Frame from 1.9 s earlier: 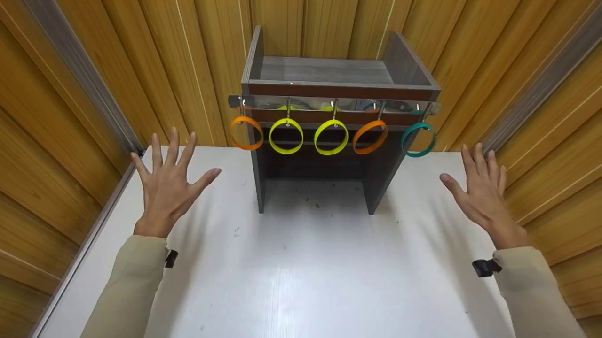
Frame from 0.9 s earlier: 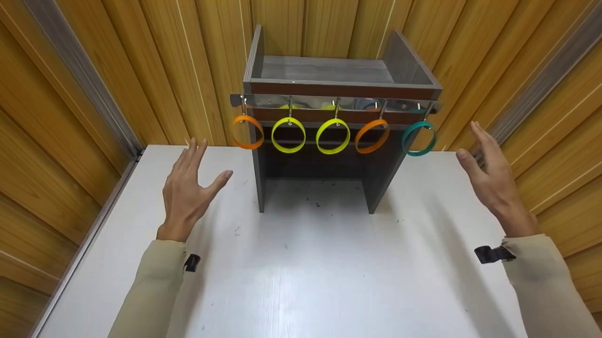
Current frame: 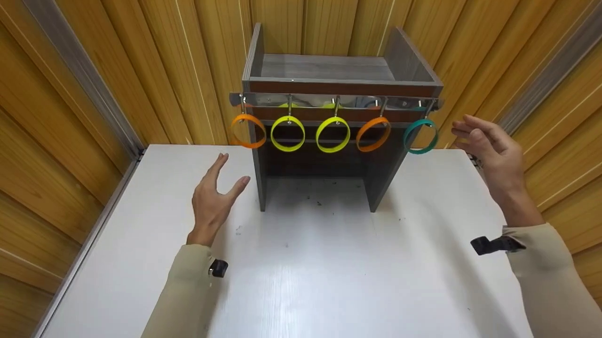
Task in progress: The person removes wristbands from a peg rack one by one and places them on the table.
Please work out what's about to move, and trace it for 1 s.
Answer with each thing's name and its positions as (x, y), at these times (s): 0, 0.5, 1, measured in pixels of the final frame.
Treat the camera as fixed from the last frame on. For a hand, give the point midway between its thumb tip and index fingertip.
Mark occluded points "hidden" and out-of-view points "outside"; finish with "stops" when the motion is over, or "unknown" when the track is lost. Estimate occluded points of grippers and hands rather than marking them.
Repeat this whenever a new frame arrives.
left hand: (241, 168) (250, 173) (256, 179)
right hand: (472, 129) (457, 134) (452, 137)

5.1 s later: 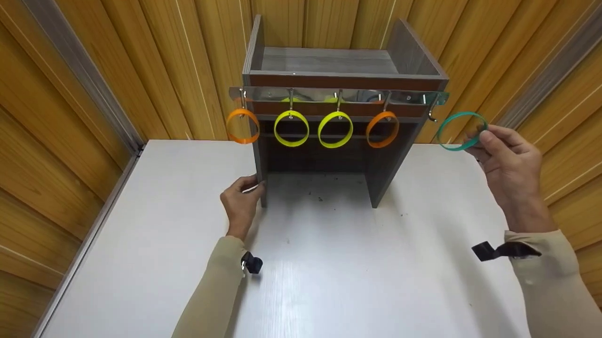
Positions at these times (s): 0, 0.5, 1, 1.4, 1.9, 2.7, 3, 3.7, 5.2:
teal wristband: (462, 131) (444, 152) (427, 171) (416, 184) (408, 197) (402, 206) stops
right hand: (487, 135) (467, 157) (447, 176) (435, 189) (425, 201) (418, 210) (419, 212) (426, 207) (434, 160)

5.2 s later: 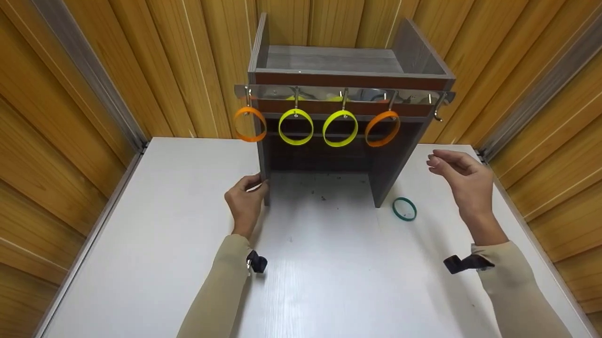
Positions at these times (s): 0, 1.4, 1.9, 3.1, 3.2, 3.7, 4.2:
orange wristband: (382, 129) (382, 129) (383, 129) (389, 125) (392, 124) (401, 125) (419, 129)
right hand: (439, 160) (409, 144) (398, 140) (410, 132) (411, 132) (422, 134) (441, 140)

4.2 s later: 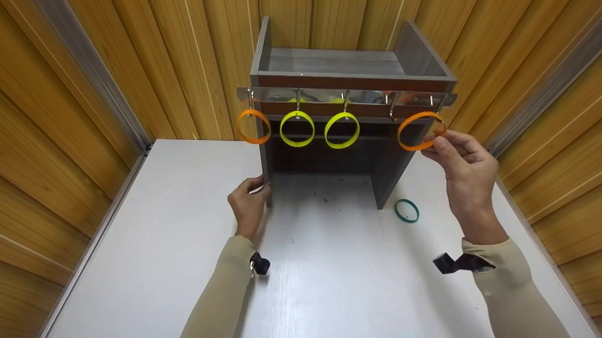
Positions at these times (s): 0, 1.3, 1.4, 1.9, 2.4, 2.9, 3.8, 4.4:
orange wristband: (420, 131) (450, 153) (450, 156) (451, 168) (449, 178) (445, 186) (436, 202) (431, 209)
right hand: (442, 142) (468, 163) (468, 166) (469, 178) (465, 187) (462, 194) (453, 209) (449, 215)

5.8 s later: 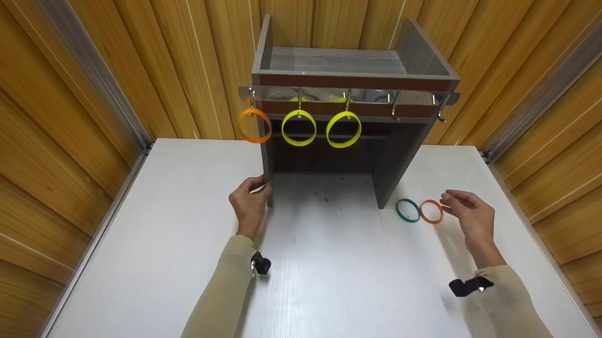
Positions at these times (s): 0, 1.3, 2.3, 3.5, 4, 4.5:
right hand: (450, 197) (420, 171) (390, 160) (360, 145) (354, 145) (362, 139)

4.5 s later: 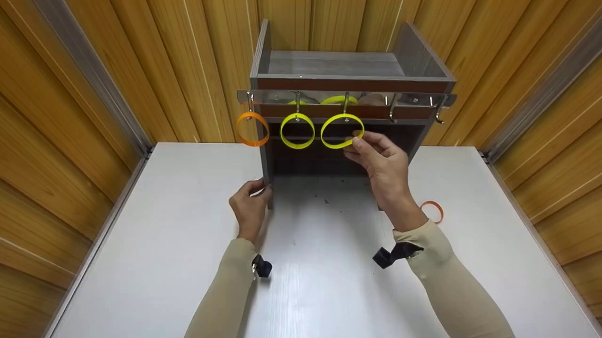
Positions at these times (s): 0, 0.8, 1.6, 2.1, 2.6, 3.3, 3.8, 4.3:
yellow wristband: (342, 131) (358, 141) (391, 163) (411, 168) (428, 173) (445, 181) (455, 191) (457, 198)
right hand: (360, 142) (375, 151) (408, 174) (428, 180) (445, 184) (462, 190) (474, 198) (477, 204)

